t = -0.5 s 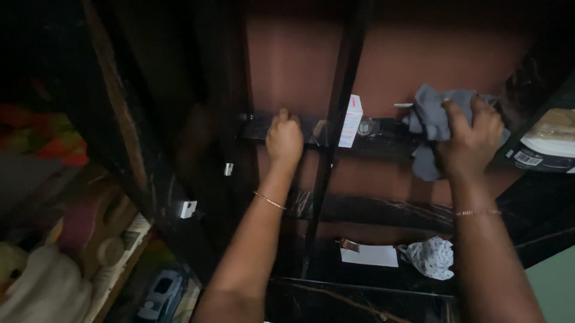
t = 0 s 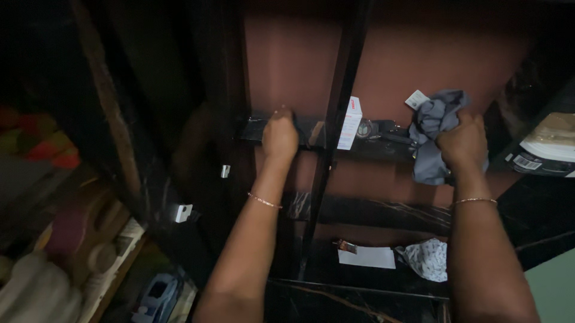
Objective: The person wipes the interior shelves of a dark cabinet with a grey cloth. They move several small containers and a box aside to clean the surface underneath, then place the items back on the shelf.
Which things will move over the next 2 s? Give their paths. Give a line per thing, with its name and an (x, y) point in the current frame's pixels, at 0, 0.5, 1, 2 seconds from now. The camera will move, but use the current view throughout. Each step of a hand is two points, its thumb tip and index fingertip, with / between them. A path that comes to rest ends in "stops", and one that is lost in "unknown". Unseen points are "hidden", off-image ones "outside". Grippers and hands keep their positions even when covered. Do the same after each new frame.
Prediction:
small white and teal box: (349, 123) (349, 123) (357, 117) (368, 127)
left hand: (285, 118)/(286, 110) (377, 140)/(365, 108) (373, 135)/(360, 119) (381, 145)/(381, 133)

